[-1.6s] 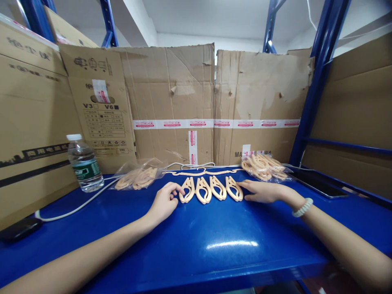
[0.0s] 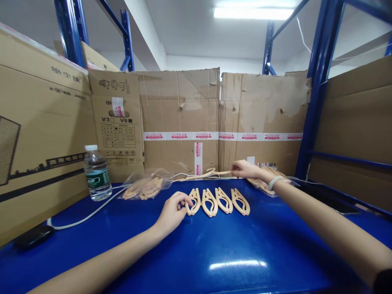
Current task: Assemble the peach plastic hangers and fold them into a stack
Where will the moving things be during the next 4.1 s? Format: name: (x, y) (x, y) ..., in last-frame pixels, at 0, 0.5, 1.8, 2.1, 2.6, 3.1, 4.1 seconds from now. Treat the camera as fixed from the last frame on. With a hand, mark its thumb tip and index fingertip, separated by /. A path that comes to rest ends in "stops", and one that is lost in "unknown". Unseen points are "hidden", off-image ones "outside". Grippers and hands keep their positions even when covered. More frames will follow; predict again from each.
peach folding plastic hanger: (207, 175) (217, 174) (209, 187) (207, 189) (207, 190) (210, 193) (209, 216)
left hand: (180, 211)/(192, 207) (186, 195)/(178, 186) (195, 202)/(193, 191) (191, 199)/(190, 193) (191, 199)/(189, 193) (192, 198)/(189, 192) (200, 207)/(193, 204)
right hand: (234, 174)/(233, 174) (245, 180)/(246, 181) (239, 195)/(235, 193) (240, 193)/(235, 192) (242, 192)/(235, 191) (240, 191)/(233, 185) (230, 226)/(216, 212)

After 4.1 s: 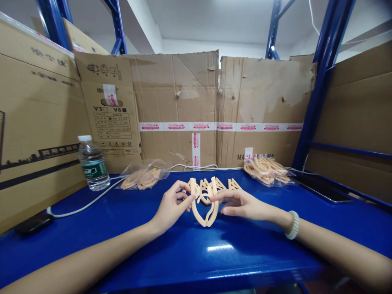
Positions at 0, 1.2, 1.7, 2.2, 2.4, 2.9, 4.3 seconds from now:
peach folding plastic hanger: (205, 204) (211, 199) (213, 206) (215, 201) (224, 184) (251, 188) (237, 181)
peach folding plastic hanger: (190, 190) (190, 190) (190, 190) (190, 190) (190, 190) (190, 190) (184, 182)
peach folding plastic hanger: (205, 192) (205, 192) (205, 192) (205, 192) (205, 192) (205, 192) (197, 182)
peach folding plastic hanger: (220, 186) (220, 186) (220, 186) (220, 186) (220, 186) (220, 186) (210, 180)
peach folding plastic hanger: (234, 185) (234, 185) (234, 185) (234, 185) (234, 185) (234, 185) (223, 180)
left hand: (196, 196)/(189, 193) (204, 217)/(208, 189) (204, 232)/(208, 190) (204, 224)/(209, 190) (201, 215)/(207, 191) (199, 213)/(208, 195) (216, 206)/(209, 187)
right hand: (224, 213)/(211, 200) (225, 213)/(211, 195) (227, 216)/(211, 198) (229, 208)/(213, 191) (233, 186)/(222, 177) (247, 187)/(245, 186) (213, 197)/(210, 182)

